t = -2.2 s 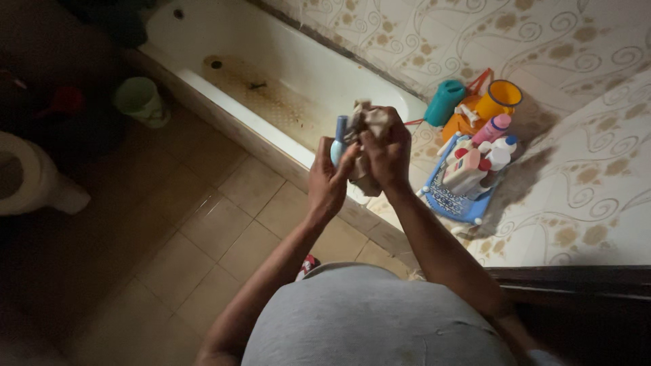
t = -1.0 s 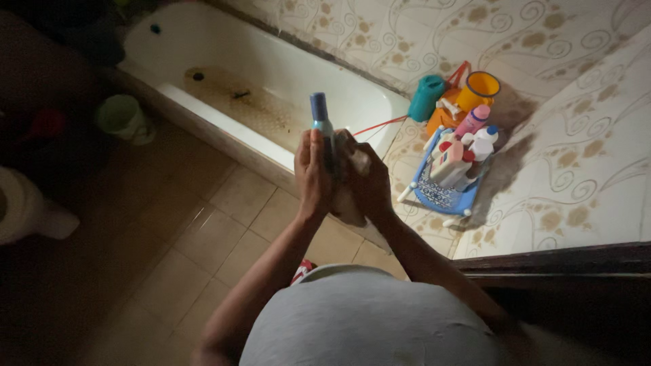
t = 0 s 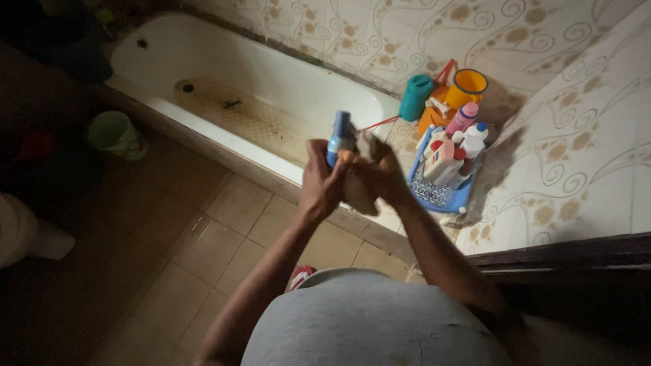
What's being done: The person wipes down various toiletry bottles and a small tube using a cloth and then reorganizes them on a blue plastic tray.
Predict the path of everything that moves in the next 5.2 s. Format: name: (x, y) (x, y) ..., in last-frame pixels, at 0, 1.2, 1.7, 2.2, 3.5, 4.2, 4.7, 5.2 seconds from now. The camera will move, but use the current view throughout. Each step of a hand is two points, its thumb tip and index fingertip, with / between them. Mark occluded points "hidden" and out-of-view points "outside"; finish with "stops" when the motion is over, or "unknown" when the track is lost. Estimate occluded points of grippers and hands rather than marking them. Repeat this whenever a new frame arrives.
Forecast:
light blue bottle with dark blue cap: (337, 145) (350, 144) (352, 142) (312, 143) (329, 130) (387, 163) (402, 183) (444, 192)
beige cleaning cloth: (361, 175) (365, 178) (372, 160) (339, 210) (355, 182) (369, 218) (429, 180) (478, 176)
left hand: (348, 151)/(328, 147) (342, 147)/(344, 150) (342, 150)/(347, 156) (309, 130)/(320, 135) (338, 124)/(337, 126) (399, 166)/(390, 140) (413, 183)/(409, 162) (452, 194)/(454, 181)
right hand: (349, 157)/(350, 145) (363, 153)/(369, 146) (363, 148)/(372, 132) (329, 194)/(333, 167) (369, 162)/(352, 145) (371, 191)/(367, 185) (427, 181)/(436, 159) (474, 184)/(479, 164)

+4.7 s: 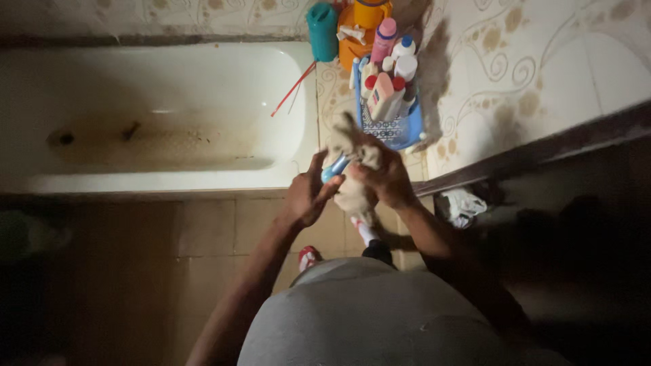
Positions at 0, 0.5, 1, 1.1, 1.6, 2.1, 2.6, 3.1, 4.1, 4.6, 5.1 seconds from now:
light blue bottle with dark blue cap: (332, 173) (415, 96) (398, 88) (393, 73) (393, 63) (394, 75) (393, 72) stops
beige cleaning cloth: (355, 168) (403, 128) (404, 132) (415, 131) (421, 140) (401, 153) (404, 150) (405, 150) (407, 161) stops
left hand: (341, 175)/(328, 148) (387, 152)/(383, 137) (383, 145)/(375, 141) (378, 131)/(367, 127) (374, 112)/(368, 100) (375, 120)/(371, 106) (377, 120)/(370, 105) (374, 131)/(366, 129) (425, 145)/(404, 145) (422, 153)/(407, 148) (416, 142)/(406, 133)
right hand: (353, 170)/(352, 140) (403, 136)/(398, 116) (408, 129)/(406, 117) (410, 129)/(416, 115) (422, 130)/(423, 123) (393, 136)/(398, 130) (397, 139)/(399, 126) (398, 138)/(400, 126) (418, 119)/(422, 97) (427, 118)/(428, 94) (434, 99)/(441, 88)

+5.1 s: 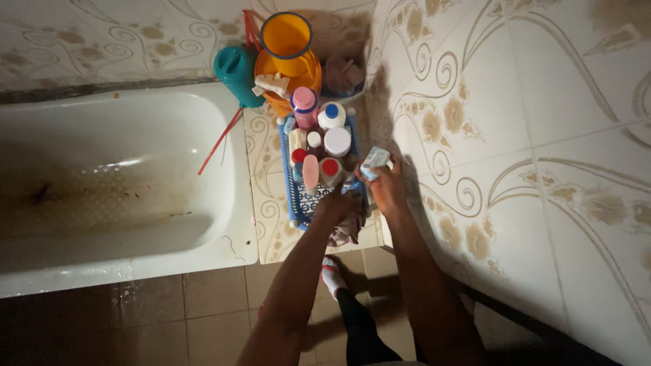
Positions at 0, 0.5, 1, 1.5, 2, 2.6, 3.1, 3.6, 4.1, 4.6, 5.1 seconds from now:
beige cleaning cloth: (347, 226) (350, 225) (351, 225) (352, 224) (351, 226) (348, 225) (349, 228) (337, 225) (218, 314) outside outside
small pale blue packet: (374, 163) (375, 141) (360, 143) (359, 138) (354, 137) (349, 136) (349, 136) hidden hidden hidden hidden
left hand: (360, 205)/(351, 189) (362, 204)/(353, 192) (365, 201)/(359, 185) (367, 203)/(358, 182) (365, 204)/(364, 188) (362, 204)/(356, 186) (362, 205)/(360, 191) (335, 211)/(333, 204) (194, 322)/(234, 291) outside outside
right hand: (376, 166)/(386, 148) (370, 145)/(378, 132) (365, 152)/(363, 138) (367, 144)/(367, 138) (360, 155)/(362, 142) (364, 171)/(365, 155) (369, 180)/(363, 158) (349, 233)/(361, 211) (212, 360)/(216, 314) outside outside

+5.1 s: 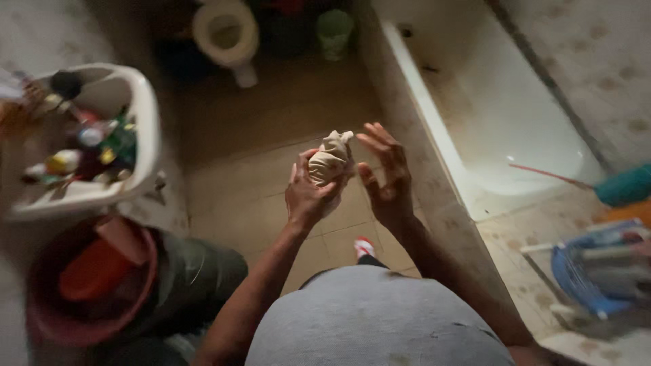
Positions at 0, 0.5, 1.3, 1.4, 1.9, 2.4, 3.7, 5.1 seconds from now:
beige cleaning cloth: (330, 165) (229, 170) (157, 116) (143, 107) (116, 84) (139, 93) (138, 61) (230, 216)
white and teal soap box: hidden hidden hidden hidden hidden hidden (127, 99) (161, 219)
left hand: (341, 178)/(317, 153) (222, 167)/(214, 146) (178, 127)/(135, 91) (171, 121)/(121, 82) (102, 120)/(97, 126) (119, 129)/(110, 136) (91, 96)/(137, 93) (120, 218)/(147, 199)
right hand: (360, 167)/(366, 138) (247, 138)/(225, 153) (165, 90)/(147, 108) (149, 93)/(134, 102) (110, 71)/(109, 64) (135, 80)/(138, 74) (127, 44)/(120, 34) (218, 218)/(222, 193)

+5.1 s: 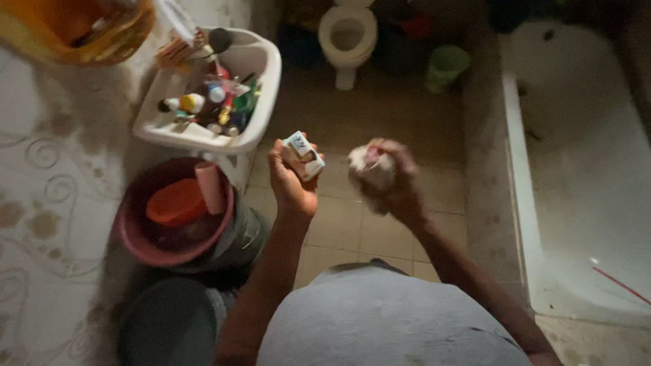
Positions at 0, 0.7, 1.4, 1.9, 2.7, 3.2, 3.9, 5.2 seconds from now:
beige cleaning cloth: (373, 173) (575, 189) outside (628, 219) (611, 150) (608, 160) (587, 166) (577, 180)
white and teal soap box: (303, 157) (464, 180) hidden hidden hidden hidden hidden (556, 158)
left hand: (275, 143)/(299, 135) (445, 155)/(468, 162) (566, 195)/(579, 207) (572, 174)/(604, 190) (547, 150)/(559, 148) (543, 135)/(561, 148) (563, 148)/(581, 155) (572, 127)/(570, 142)
right hand: (364, 171)/(373, 149) (566, 182)/(594, 166) outside (588, 228)/outside (563, 161)/outside (572, 167)/outside (567, 165)/(629, 146) (552, 186)/(606, 169)

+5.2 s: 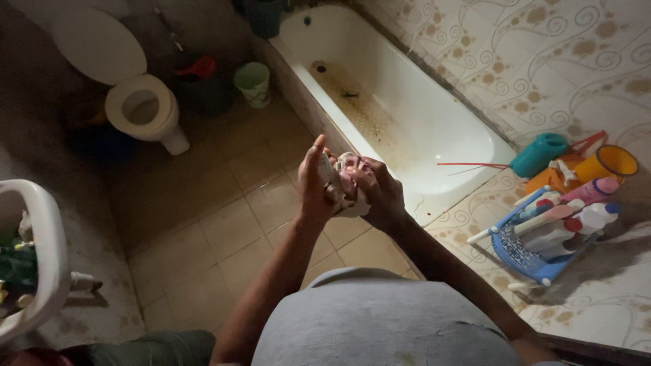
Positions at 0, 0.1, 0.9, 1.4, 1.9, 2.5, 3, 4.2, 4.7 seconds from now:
beige cleaning cloth: (348, 185) (351, 184) (361, 172) (350, 179) (330, 183) (345, 170) (334, 156) (343, 161) (341, 167)
white and teal soap box: (327, 171) (327, 170) (312, 167) (317, 170) hidden hidden hidden hidden hidden
left hand: (315, 143)/(328, 150) (316, 145)/(325, 144) (301, 145)/(306, 147) (301, 148)/(329, 147) (314, 152)/(333, 147) (321, 159)/(336, 154) (315, 153)/(335, 151) (319, 168)/(330, 164) (314, 163)/(335, 161)
right hand: (341, 196)/(354, 170) (340, 195)/(358, 167) (386, 162)/(369, 153) (346, 179)/(358, 153) (327, 204)/(340, 168) (333, 185)/(355, 145) (327, 174)/(350, 130) (331, 177)/(353, 139) (332, 187)/(353, 149)

